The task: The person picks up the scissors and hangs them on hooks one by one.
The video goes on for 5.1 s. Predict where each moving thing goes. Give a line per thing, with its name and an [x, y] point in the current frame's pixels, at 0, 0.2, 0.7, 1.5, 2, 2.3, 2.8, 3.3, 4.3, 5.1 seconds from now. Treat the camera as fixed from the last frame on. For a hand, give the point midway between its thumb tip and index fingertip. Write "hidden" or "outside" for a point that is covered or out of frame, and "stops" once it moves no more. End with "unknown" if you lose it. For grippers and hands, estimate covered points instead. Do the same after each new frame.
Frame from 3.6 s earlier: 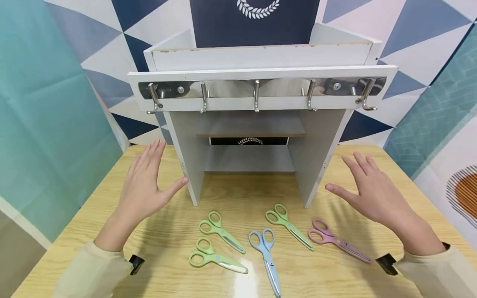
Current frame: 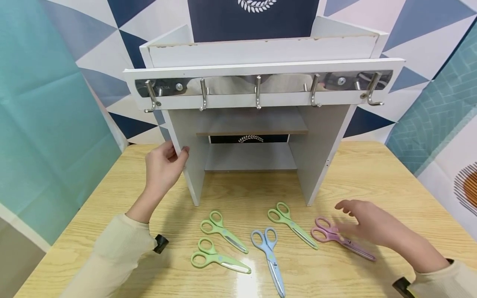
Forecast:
pink scissors: [339, 238] [339, 238] [339, 238] [338, 237] [338, 238] [338, 237] [338, 231] [339, 225] [335, 219] [335, 208]
right hand: [344, 219] [346, 226] [348, 238] [352, 245] [353, 247] [354, 245] [354, 243] [356, 236] [351, 231] [350, 219]

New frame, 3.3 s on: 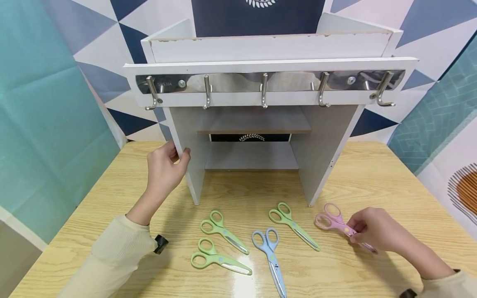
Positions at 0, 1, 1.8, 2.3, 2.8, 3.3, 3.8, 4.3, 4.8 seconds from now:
pink scissors: [342, 227] [338, 221] [338, 210] [335, 203] [338, 195] [337, 183] [342, 172] [349, 163] [356, 153]
right hand: [358, 238] [353, 233] [353, 221] [349, 214] [352, 206] [352, 193] [356, 184] [364, 176] [370, 167]

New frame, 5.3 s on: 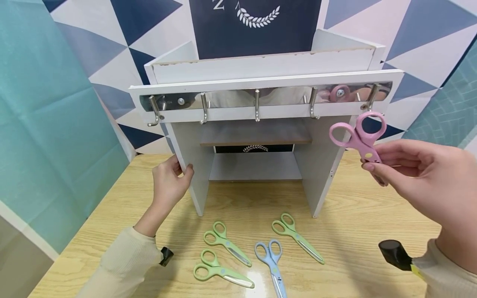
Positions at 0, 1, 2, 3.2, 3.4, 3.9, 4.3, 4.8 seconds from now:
pink scissors: [365, 150] [376, 136] [361, 134] [355, 140] stops
right hand: [377, 164] [384, 148] [359, 150] [357, 152] stops

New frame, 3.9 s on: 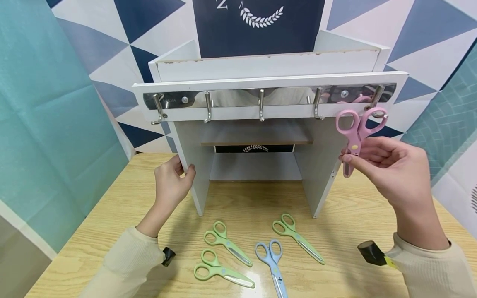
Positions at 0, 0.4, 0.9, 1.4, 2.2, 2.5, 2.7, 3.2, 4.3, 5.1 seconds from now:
right hand: [357, 155] [358, 155] [358, 155] [355, 157] [346, 183] [338, 200] [333, 210] [319, 230] [310, 247] [317, 246]

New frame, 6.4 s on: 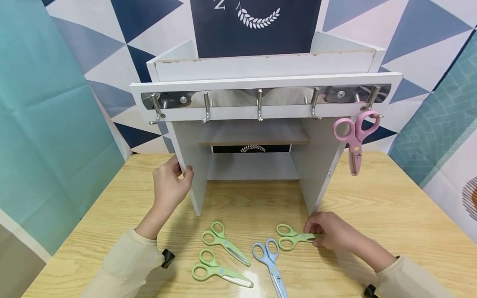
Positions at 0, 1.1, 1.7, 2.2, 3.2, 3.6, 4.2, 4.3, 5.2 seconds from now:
green scissors: [302, 238] [304, 238] [302, 233] [300, 224] [298, 214] [299, 213] [314, 202] [315, 201] [322, 190]
right hand: [317, 241] [316, 243] [315, 239] [312, 235] [308, 228] [308, 225] [322, 215] [324, 214] [331, 203]

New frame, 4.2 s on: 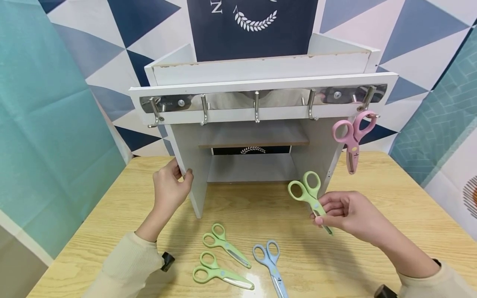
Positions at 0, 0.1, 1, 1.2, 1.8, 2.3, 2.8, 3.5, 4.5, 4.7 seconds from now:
green scissors: [314, 203] [315, 201] [321, 191] [322, 189] [323, 179] [317, 168] [315, 155] [312, 155] [306, 156] [307, 155]
right hand: [322, 216] [323, 215] [330, 204] [332, 203] [332, 194] [328, 183] [325, 170] [322, 169] [318, 170] [317, 169]

